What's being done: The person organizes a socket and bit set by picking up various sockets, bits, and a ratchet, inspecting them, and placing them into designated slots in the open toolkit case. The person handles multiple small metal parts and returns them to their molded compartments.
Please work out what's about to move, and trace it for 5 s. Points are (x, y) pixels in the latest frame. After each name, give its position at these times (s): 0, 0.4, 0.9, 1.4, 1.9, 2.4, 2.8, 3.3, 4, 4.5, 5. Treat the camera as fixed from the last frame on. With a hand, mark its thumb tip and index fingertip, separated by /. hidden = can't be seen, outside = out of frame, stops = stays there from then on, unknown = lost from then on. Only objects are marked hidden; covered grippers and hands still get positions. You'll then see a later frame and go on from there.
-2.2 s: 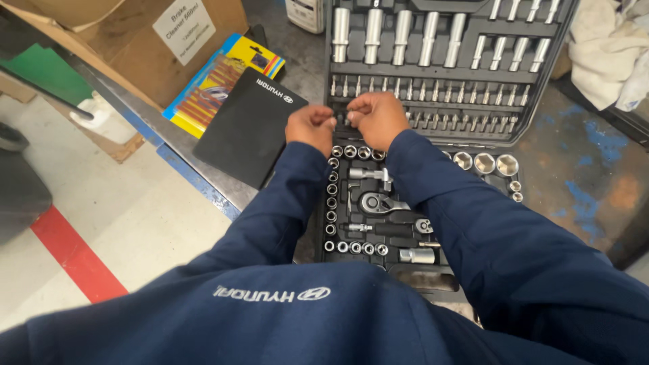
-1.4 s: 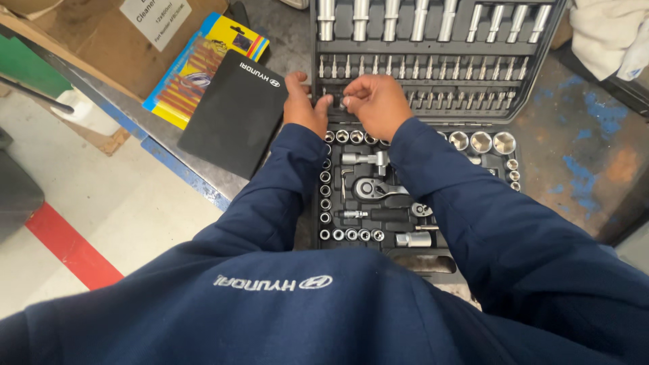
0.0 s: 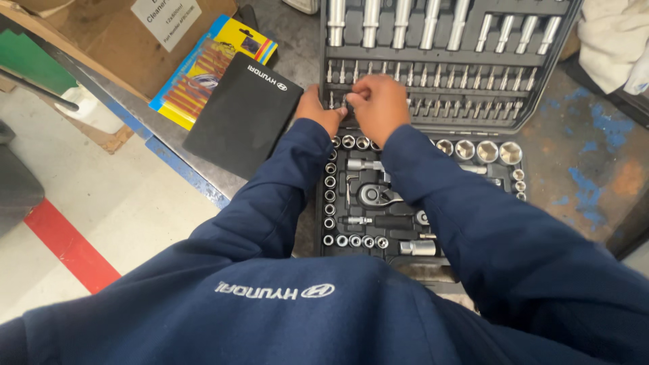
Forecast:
small chrome bit socket: hidden (352, 99) (349, 95) (346, 91) (343, 87) (340, 95) (338, 94) hidden hidden (362, 104) (375, 105)
small chrome bit socket: hidden (362, 99) (367, 97) (372, 94) (378, 92) (363, 97) (361, 98) (363, 99) (358, 95) hidden hidden
left hand: (344, 107)/(329, 89) (339, 101)/(324, 86) (362, 93)/(356, 90) (358, 98)/(348, 97) (341, 77)/(336, 71) (331, 103)/(331, 99) (332, 104)/(333, 93) (328, 88)/(318, 88) (322, 85)/(314, 87) (355, 99)/(358, 89) (366, 107)/(370, 96)
right hand: (352, 95)/(357, 90) (378, 98)/(381, 90) (364, 95)/(372, 93) (370, 93)/(375, 96) (389, 81)/(385, 74) (365, 102)/(363, 94) (363, 106)/(362, 90) (362, 105)/(376, 98) (363, 99)/(377, 100) (363, 116)/(370, 98) (388, 105)/(385, 101)

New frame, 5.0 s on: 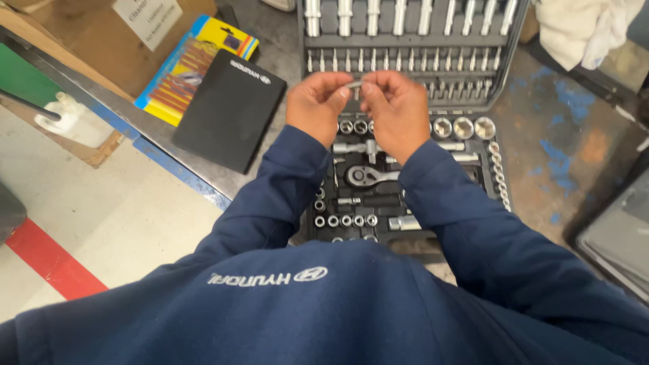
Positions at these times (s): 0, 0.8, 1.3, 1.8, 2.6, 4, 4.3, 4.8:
small chrome bit socket: (353, 85) (345, 86) (341, 108) (348, 111) (339, 91) (335, 82) stops
left hand: (344, 88)/(347, 77) (336, 82)/(340, 92) (336, 112)/(337, 103) (344, 119)/(342, 113) (322, 88)/(316, 77) (335, 87)/(300, 66) (325, 88)/(295, 73) (324, 87)/(299, 65)
right hand: (365, 83)/(362, 80) (350, 97)/(351, 85) (347, 115)/(346, 112) (353, 114)/(351, 102) (339, 92)/(340, 91) (359, 90)/(367, 91) (370, 89)/(376, 84) (362, 91)/(363, 74)

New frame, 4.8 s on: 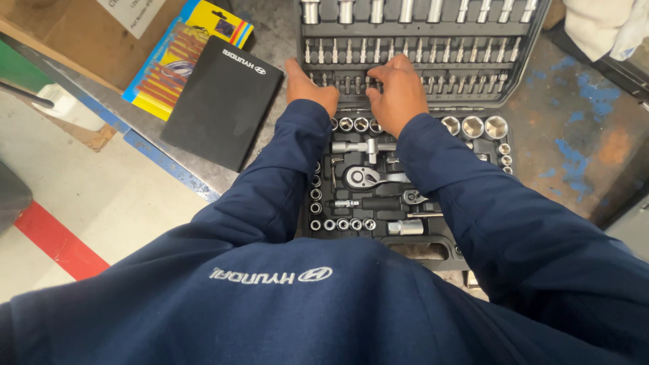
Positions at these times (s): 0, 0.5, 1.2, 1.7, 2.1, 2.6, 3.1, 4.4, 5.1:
small chrome bit socket: (358, 84) (358, 84) hidden hidden hidden (359, 102) (346, 107) (345, 98) (347, 130)
small chrome bit socket: (368, 82) (368, 82) hidden hidden (380, 88) (376, 98) (371, 101) (371, 90) (375, 86)
left hand: (331, 86)/(306, 62) (337, 88)/(298, 58) (369, 84)/(363, 82) (360, 93)/(358, 74) (365, 89)/(364, 75) (362, 108)/(356, 98) (361, 103)/(362, 105) (361, 99)/(360, 96) (346, 137)/(359, 128)
right hand: (371, 92)/(373, 74) (369, 96)/(372, 78) (379, 88)/(377, 83) (371, 98)/(368, 90) (380, 93)/(381, 87) (373, 103)/(382, 90) (383, 98)/(382, 92) (380, 99)/(376, 85) (376, 87)/(377, 80)

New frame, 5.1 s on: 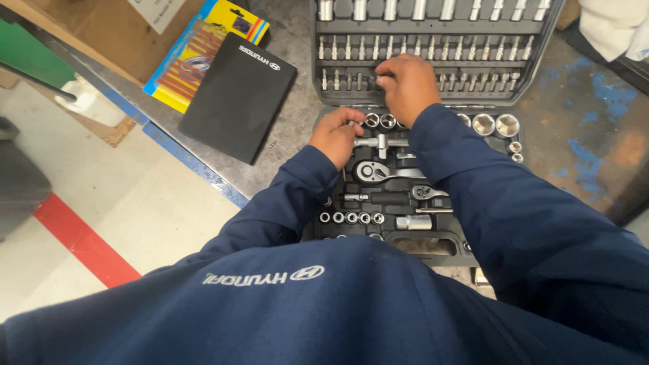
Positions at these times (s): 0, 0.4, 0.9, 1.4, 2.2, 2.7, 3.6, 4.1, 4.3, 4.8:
small chrome bit socket: (352, 124) (351, 123) (354, 128) (344, 135) (363, 111) (365, 81) (370, 78) (378, 79) stops
left hand: (351, 130)/(364, 122) (349, 130)/(362, 122) (348, 136)/(363, 130) (344, 139)/(358, 132) (371, 126)/(356, 88) (356, 112)/(344, 94) (352, 86)/(345, 69) (370, 85)/(370, 71) (380, 77)/(380, 58) (380, 87)/(378, 73)
right hand: (382, 81)/(383, 73) (382, 92)/(382, 73) (389, 80)/(391, 69) (381, 74)/(389, 65) (374, 115)/(375, 109) (368, 78)/(367, 72) (371, 83)/(385, 77) (413, 70)/(417, 62) (405, 72)/(406, 62) (393, 83)/(399, 83)

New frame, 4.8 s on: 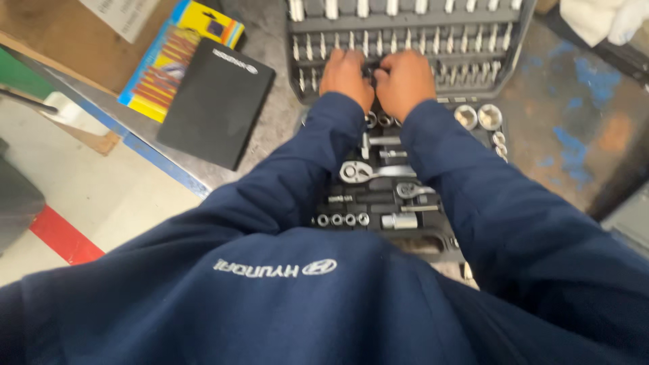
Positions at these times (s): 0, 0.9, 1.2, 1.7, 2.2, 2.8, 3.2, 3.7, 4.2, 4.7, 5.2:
small chrome bit socket: hidden hidden hidden hidden (352, 87) (370, 128) (371, 121) (370, 123) (370, 120) (364, 107) (360, 73)
small chrome bit socket: hidden hidden (370, 76) (373, 81) (385, 83) (396, 126) (394, 120) (392, 119) (394, 120) (402, 104) (377, 73)
left hand: (362, 84)/(359, 70) (361, 86)/(352, 73) (360, 85)/(360, 77) (358, 84)/(356, 77) (351, 90)/(355, 81) (364, 124)/(384, 117) (365, 126)/(383, 116) (363, 120)/(378, 104) (372, 112)/(379, 115) (367, 103)/(363, 100) (366, 79)/(357, 71)
right hand: (375, 80)/(381, 79) (367, 81)/(379, 79) (367, 84)/(369, 80) (368, 78)/(374, 73) (390, 88)/(382, 79) (409, 118)/(392, 110) (409, 124)/(398, 112) (404, 125)/(402, 111) (413, 110)/(393, 118) (401, 108)/(396, 87) (376, 79)/(377, 67)

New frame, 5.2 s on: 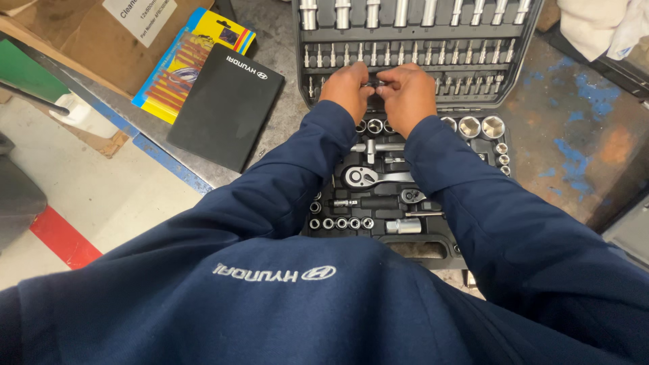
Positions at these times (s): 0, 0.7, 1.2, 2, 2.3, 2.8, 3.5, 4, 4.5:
left hand: (372, 91)/(363, 84) (370, 93)/(365, 84) (361, 92)/(369, 83) (361, 86)/(365, 78) (365, 87)/(368, 83) (368, 90)/(369, 87) (362, 92)/(366, 87) (361, 92)/(364, 88) (364, 102)/(367, 85)
right hand: (382, 91)/(382, 80) (382, 98)/(377, 81) (387, 87)/(384, 78) (387, 85)/(403, 82) (373, 95)/(376, 85) (371, 97)/(374, 93) (372, 95)/(381, 96) (374, 95)/(382, 94) (381, 100)/(376, 86)

